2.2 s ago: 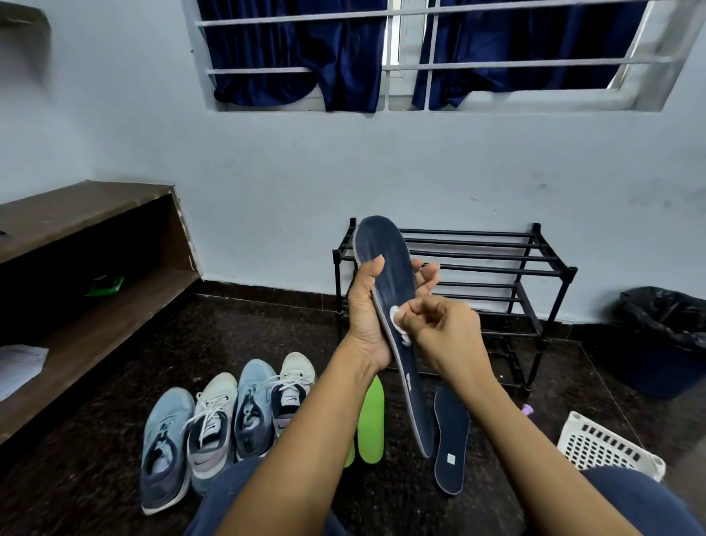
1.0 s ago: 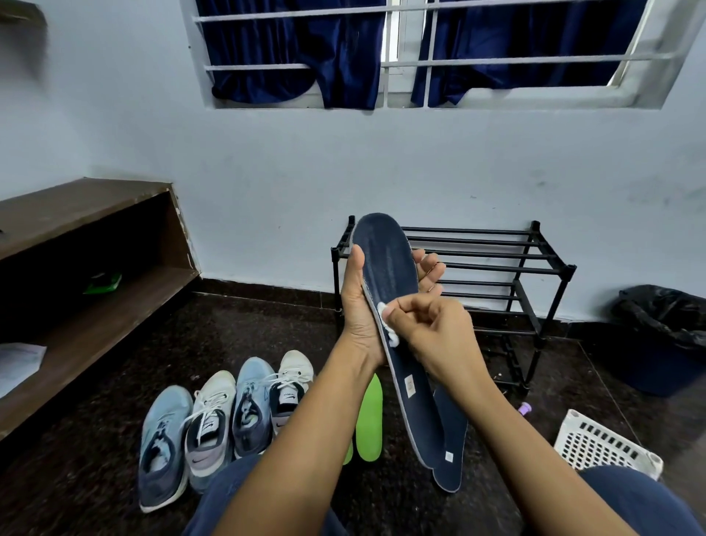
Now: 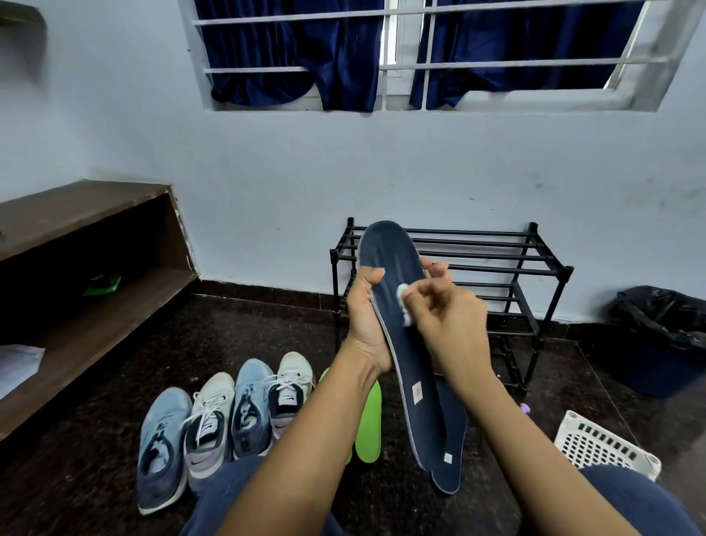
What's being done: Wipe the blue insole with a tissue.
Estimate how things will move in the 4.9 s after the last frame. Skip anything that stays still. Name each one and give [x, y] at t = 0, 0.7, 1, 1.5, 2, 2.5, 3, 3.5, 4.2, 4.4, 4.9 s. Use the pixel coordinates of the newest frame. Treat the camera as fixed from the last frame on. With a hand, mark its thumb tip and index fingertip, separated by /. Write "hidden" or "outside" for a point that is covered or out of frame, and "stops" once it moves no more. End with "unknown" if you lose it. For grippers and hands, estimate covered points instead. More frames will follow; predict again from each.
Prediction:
navy blue insole: [405, 341] [400, 337] [400, 339] [398, 341] [403, 339] [405, 339] [396, 332] [391, 331] [399, 340] stops
small white tissue: [404, 302] [392, 312] [381, 326] [381, 328] [402, 301] [401, 300] [375, 320] [368, 327] [374, 319] [382, 314] [392, 302]
left hand: [399, 270]/[446, 267] [389, 254]/[430, 263] [388, 259]/[428, 257] [378, 264]/[420, 257] [399, 264]/[436, 266] [385, 270]/[428, 258] [376, 250]/[419, 251] [363, 245]/[411, 252] [377, 249]/[423, 261] [379, 250]/[424, 263] [386, 250]/[428, 266]
right hand: [403, 287]/[405, 301] [390, 296]/[392, 307] [377, 311]/[377, 323] [375, 309]/[378, 322] [400, 289]/[403, 301] [397, 292]/[399, 300] [371, 310]/[374, 318] [364, 313]/[362, 323] [373, 305]/[372, 312] [380, 298]/[382, 307] [393, 288]/[396, 301]

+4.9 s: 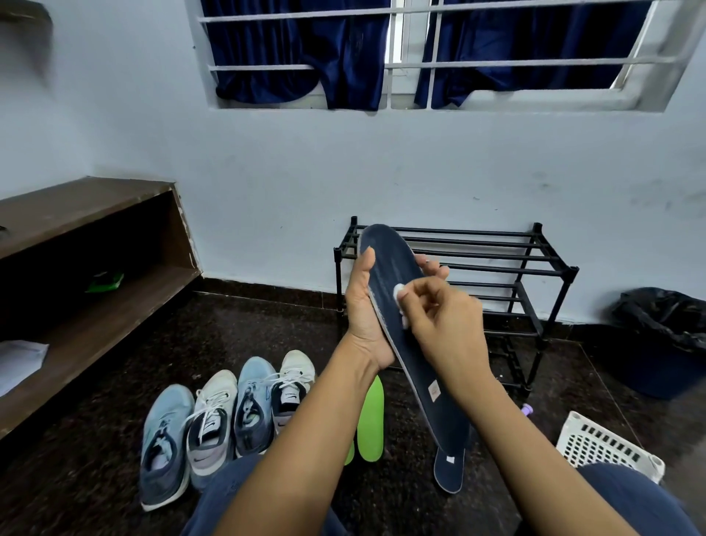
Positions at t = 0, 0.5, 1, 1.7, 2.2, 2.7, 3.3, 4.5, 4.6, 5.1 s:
navy blue insole: [411, 338] [411, 342] [408, 347] [397, 358] [400, 363] [408, 370] [399, 374] [403, 389] stops
small white tissue: [399, 301] [400, 301] [400, 303] [379, 324] [383, 325] [396, 311] [387, 328] [395, 312] [390, 316] [391, 320]
left hand: [396, 248]/[437, 265] [397, 248]/[437, 261] [393, 249]/[432, 265] [386, 251]/[423, 258] [385, 252]/[424, 263] [395, 251]/[430, 271] [392, 253]/[427, 266] [396, 260]/[421, 282] [386, 260]/[414, 277] [387, 266]/[413, 280]
right hand: [400, 287]/[403, 299] [399, 287]/[403, 299] [399, 288]/[402, 302] [374, 309]/[375, 319] [377, 312]/[377, 324] [393, 298]/[396, 308] [384, 317]/[384, 325] [394, 309]/[393, 311] [390, 314]/[389, 314] [392, 315]/[392, 315]

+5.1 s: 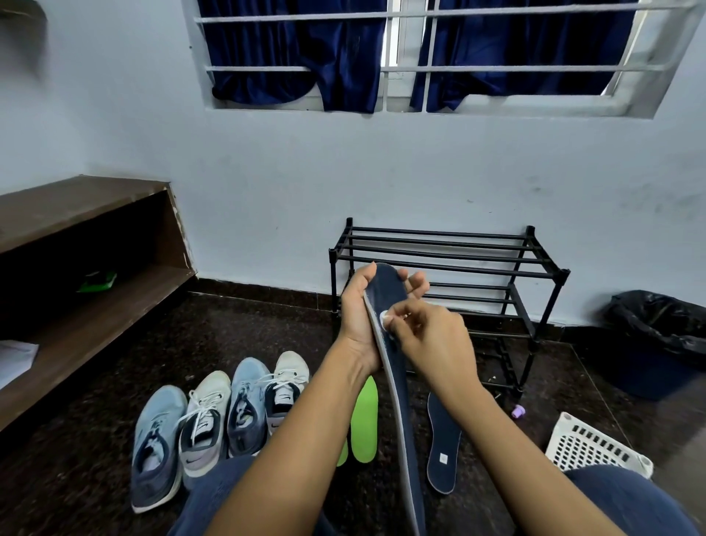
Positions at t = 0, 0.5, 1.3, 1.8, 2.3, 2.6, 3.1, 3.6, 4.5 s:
small white tissue: [385, 320] [383, 323] [399, 306] [396, 308] [397, 310] [376, 344] [373, 340] [365, 329] [372, 320]
left hand: [381, 267]/[407, 280] [377, 265]/[406, 275] [389, 274]/[422, 272] [388, 278]/[416, 274] [385, 276]/[413, 269] [370, 269]/[396, 261] [363, 263]/[391, 266] [365, 259]/[394, 261] [380, 262]/[407, 271]
right hand: [386, 315]/[386, 315] [381, 314]/[384, 322] [397, 302]/[398, 309] [393, 302]/[394, 313] [394, 305]/[396, 314] [368, 328]/[372, 340] [368, 327]/[370, 339] [364, 320]/[365, 327] [374, 314]/[371, 320]

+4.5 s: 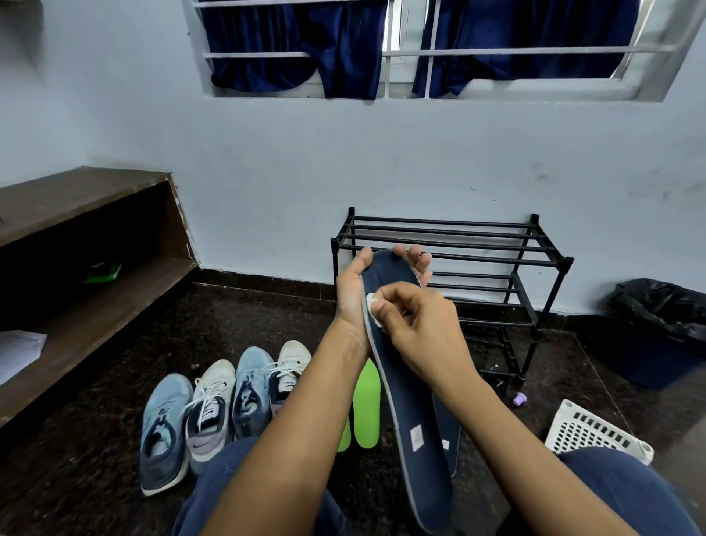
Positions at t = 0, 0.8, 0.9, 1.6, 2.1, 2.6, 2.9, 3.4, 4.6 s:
navy blue insole: [403, 378] [409, 382] [419, 385] [395, 374] [392, 377] [394, 384] [408, 384] [395, 387] [403, 388]
small white tissue: [373, 306] [380, 297] [382, 292] [368, 319] [361, 308] [366, 307] [388, 273] [371, 312] [372, 302]
left hand: [380, 249]/[407, 257] [386, 254]/[410, 265] [390, 255]/[415, 268] [364, 244]/[391, 260] [364, 240]/[382, 255] [362, 246]/[392, 260] [373, 251]/[413, 256] [365, 252]/[401, 263] [365, 256]/[406, 268]
right hand: [374, 300]/[372, 306] [382, 295]/[381, 299] [386, 289]/[384, 291] [365, 313]/[366, 323] [359, 303]/[360, 309] [366, 299]/[365, 310] [393, 267]/[392, 268] [371, 304]/[368, 314] [371, 293]/[369, 302]

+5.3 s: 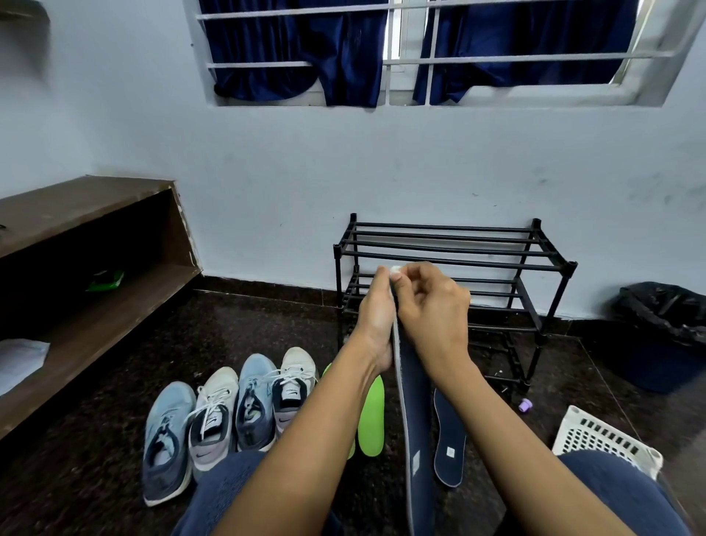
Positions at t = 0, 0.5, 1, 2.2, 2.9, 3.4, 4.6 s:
navy blue insole: [414, 398] [404, 398] [412, 404] [411, 392] [425, 398] [411, 387] [413, 382]
small white tissue: [395, 272] [370, 328] [394, 283] [381, 316] [407, 283] [374, 337] [381, 353]
left hand: [392, 272]/[425, 286] [366, 262]/[400, 275] [382, 276]/[434, 283] [380, 259]/[394, 275] [392, 273]/[425, 289] [363, 259]/[394, 259] [368, 265]/[387, 270]
right hand: [397, 271]/[397, 274] [367, 314]/[366, 324] [400, 278]/[400, 284] [382, 310]/[383, 316] [414, 275]/[417, 277] [369, 324]/[372, 333] [375, 341]/[380, 351]

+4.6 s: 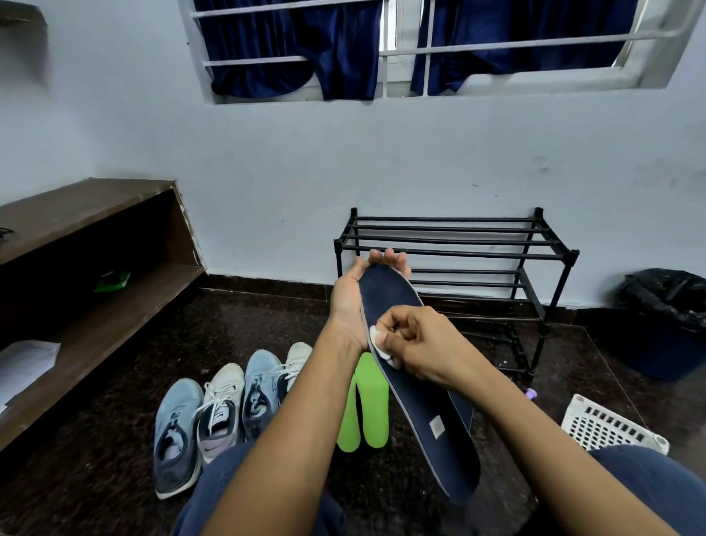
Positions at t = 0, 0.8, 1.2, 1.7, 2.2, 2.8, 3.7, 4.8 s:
navy blue insole: [413, 372] [408, 355] [399, 342] [406, 348] [408, 352] [415, 349] [400, 365] [414, 416]
small white tissue: [379, 344] [412, 318] [397, 326] [390, 305] [387, 317] [394, 316] [423, 373] [421, 408]
left hand: [366, 258]/[384, 262] [352, 240]/[406, 247] [371, 249]/[417, 250] [384, 257]/[430, 259] [383, 264]/[430, 266] [384, 270]/[432, 271] [375, 292]/[407, 293] [381, 396]/[392, 407]
right hand: [373, 332]/[378, 343] [402, 299]/[407, 315] [395, 319]/[398, 322] [391, 298]/[395, 300] [388, 309]/[389, 314] [393, 306]/[399, 310] [419, 363]/[418, 368] [422, 401]/[425, 408]

